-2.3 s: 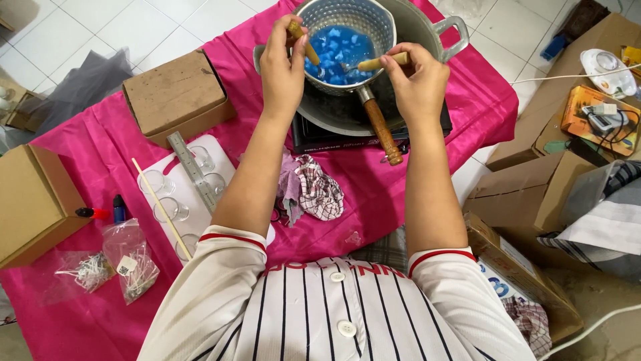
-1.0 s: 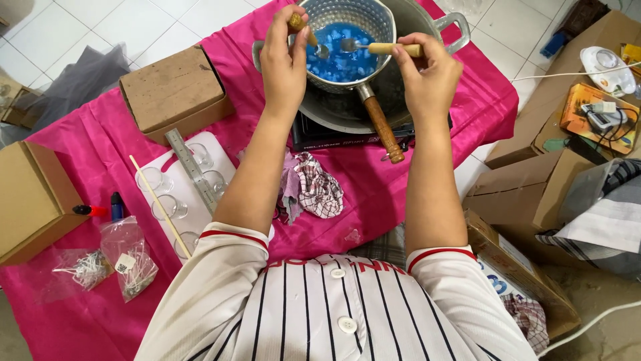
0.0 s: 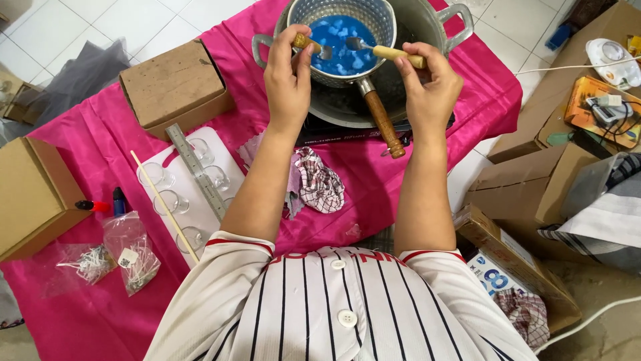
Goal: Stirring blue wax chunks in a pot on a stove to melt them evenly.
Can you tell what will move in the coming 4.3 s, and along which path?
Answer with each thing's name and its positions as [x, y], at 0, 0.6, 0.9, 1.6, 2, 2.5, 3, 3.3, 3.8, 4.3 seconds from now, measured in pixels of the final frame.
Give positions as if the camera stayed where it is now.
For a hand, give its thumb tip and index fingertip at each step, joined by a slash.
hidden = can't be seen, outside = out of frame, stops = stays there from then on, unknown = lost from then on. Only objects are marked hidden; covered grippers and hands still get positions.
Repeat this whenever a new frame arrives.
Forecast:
small fork with wooden handle: [314, 46] [312, 42] [309, 36] [304, 24] [312, 42] [306, 28] [314, 32] [302, 3] [310, 28] [318, 39]
small fork with wooden handle: [386, 52] [375, 55] [394, 29] [394, 41] [377, 52] [390, 41] [374, 46] [393, 34] [389, 35] [382, 55]
left hand: [308, 46]/[307, 32] [309, 37]/[308, 26] [300, 21]/[299, 12] [309, 29]/[307, 13] [308, 38]/[308, 26] [307, 29]/[306, 14] [311, 25]/[309, 12] [303, 8]/outside [306, 14]/outside [316, 24]/[314, 6]
right hand: [400, 56]/[406, 48] [382, 54]/[387, 47] [396, 32]/[403, 25] [392, 40]/[396, 36] [390, 52]/[395, 44] [397, 42]/[403, 34] [386, 43]/[390, 37] [392, 30]/[398, 28] [400, 31]/[405, 26] [388, 43]/[391, 42]

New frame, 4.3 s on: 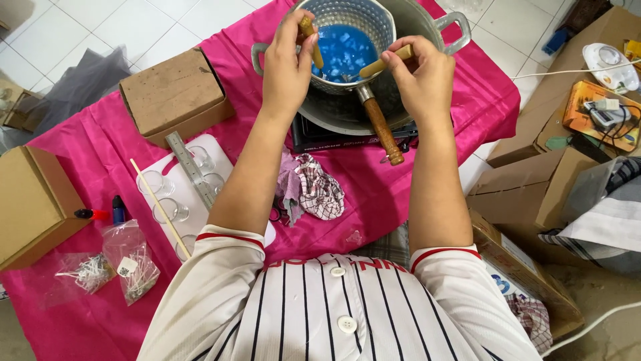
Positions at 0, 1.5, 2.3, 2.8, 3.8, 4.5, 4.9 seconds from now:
small fork with wooden handle: [314, 50] [312, 35] [314, 45] [331, 32] [306, 15] [311, 22] [316, 34]
small fork with wooden handle: [379, 65] [367, 50] [387, 54] [387, 47] [371, 55] [384, 43] [376, 58]
left hand: [313, 35]/[311, 18] [308, 26]/[307, 8] [314, 37]/[314, 24] [330, 28]/[333, 12] [309, 21]/outside [311, 21]/outside [316, 29]/[316, 15]
right hand: [384, 53]/[387, 52] [375, 48]/[378, 42] [395, 45]/[399, 43] [396, 40]/[399, 38] [378, 50]/[383, 47] [391, 41]/[397, 36] [384, 52]/[386, 50]

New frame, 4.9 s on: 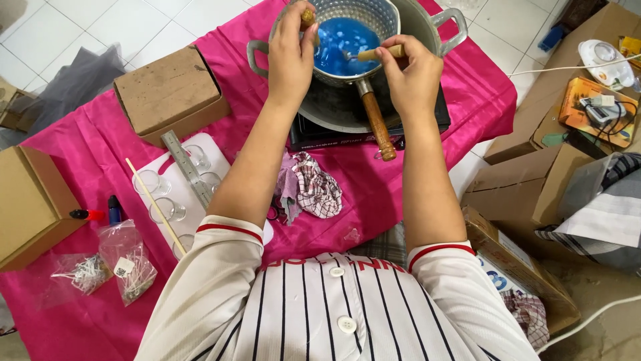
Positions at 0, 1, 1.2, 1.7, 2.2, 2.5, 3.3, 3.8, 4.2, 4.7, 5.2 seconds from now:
small fork with wooden handle: [312, 29] [306, 31] [313, 43] [302, 6] [312, 30] [306, 39] [305, 50] [293, 22] [297, 18] [314, 18] [311, 19]
small fork with wooden handle: [373, 54] [390, 42] [382, 57] [383, 36] [372, 46] [380, 57] [367, 66] [386, 49] [393, 32] [371, 42] [367, 36]
left hand: [312, 25]/[312, 10] [306, 28]/[305, 11] [312, 35]/[310, 21] [304, 6]/[304, 6] [308, 22]/outside [306, 37]/[307, 23] [302, 48]/[300, 30] [296, 28]/[291, 9] [300, 20]/[294, 2] [317, 20]/[313, 5] [314, 20]/outside
right hand: [381, 48]/[382, 46] [394, 39]/[400, 33] [386, 46]/[390, 50] [382, 31]/[388, 29] [381, 36]/[384, 34] [387, 46]/[392, 47] [379, 59]/[381, 52] [392, 48]/[396, 44] [393, 31]/[400, 26] [372, 40]/[380, 33] [370, 38]/[378, 27]

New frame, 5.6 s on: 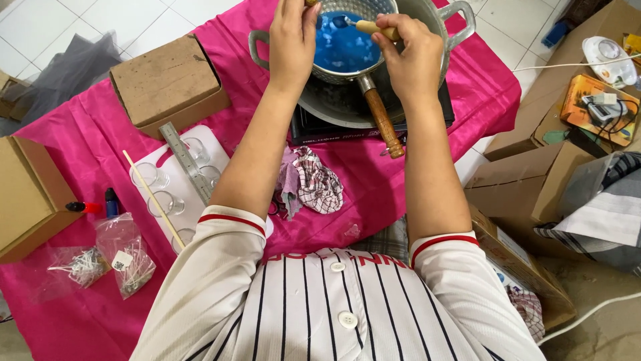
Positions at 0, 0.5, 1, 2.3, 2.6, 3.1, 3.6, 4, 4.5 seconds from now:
small fork with wooden handle: [311, 4] [323, 3] [341, 20] [313, 30] [320, 44] [302, 8] [325, 39] [315, 17] [312, 6]
small fork with wooden handle: [370, 27] [373, 24] [390, 35] [374, 55] [380, 60] [399, 36] [382, 54] [397, 44] [403, 27]
left hand: [314, 6]/outside [325, 8]/outside [342, 26]/[349, 9] [314, 31]/[314, 16] [317, 39]/[317, 18] [306, 14]/outside [319, 30]/[319, 17] [313, 16]/outside [314, 4]/outside
right hand: [374, 35]/[379, 21] [380, 32]/[380, 21] [395, 44]/[394, 34] [378, 59]/[385, 48] [396, 53]/[399, 49] [398, 39]/[407, 32] [393, 56]/[398, 47] [396, 44]/[403, 38] [407, 29]/[412, 23]

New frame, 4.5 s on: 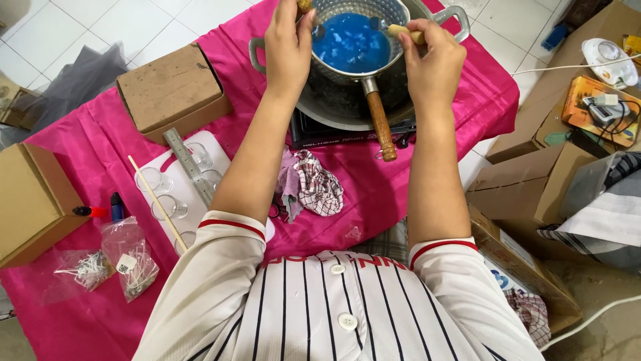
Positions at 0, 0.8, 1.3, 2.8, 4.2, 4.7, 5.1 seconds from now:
small fork with wooden handle: [309, 13] [314, 19] [324, 49] [306, 42] [302, 36] [304, 38] [309, 31]
small fork with wooden handle: [398, 31] [401, 33] [378, 63] [386, 47] [385, 36] [380, 40] [366, 43]
left hand: [311, 11]/outside [315, 25]/[314, 1] [322, 41]/[321, 25] [311, 45]/[310, 30] [303, 38]/[300, 21] [302, 36]/[301, 22] [307, 24]/[304, 8]
right hand: [402, 33]/[407, 27] [408, 28]/[412, 27] [387, 52]/[391, 51] [388, 49]/[391, 40] [400, 28]/[403, 21] [394, 35]/[395, 30] [374, 38]/[376, 32]

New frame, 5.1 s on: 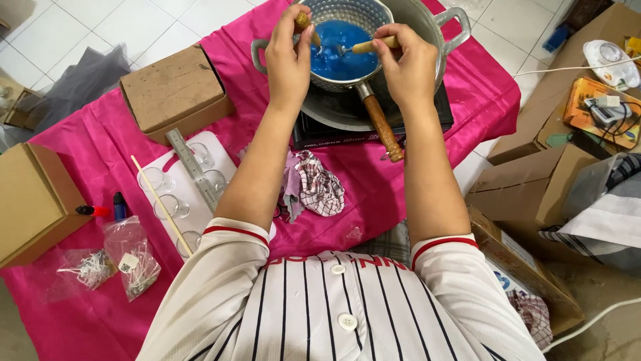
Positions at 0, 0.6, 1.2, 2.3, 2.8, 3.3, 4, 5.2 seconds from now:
small fork with wooden handle: [311, 34] [310, 44] [312, 48] [301, 25] [315, 31] [312, 40] [318, 41] [314, 47]
small fork with wooden handle: [368, 46] [370, 59] [383, 55] [383, 32] [366, 49] [382, 52] [370, 56] [379, 58]
left hand: [309, 27]/[307, 11] [308, 38]/[306, 22] [312, 40]/[308, 23] [304, 27]/[303, 9] [316, 27]/[315, 13] [314, 37]/[314, 21] [316, 35]/[315, 21] [315, 47]/[314, 31]
right hand: [376, 41]/[377, 35] [379, 53]/[381, 46] [390, 37]/[395, 34] [392, 26]/[397, 21] [373, 46]/[376, 39] [386, 48]/[391, 43] [377, 53]/[381, 46] [389, 57]/[393, 50]

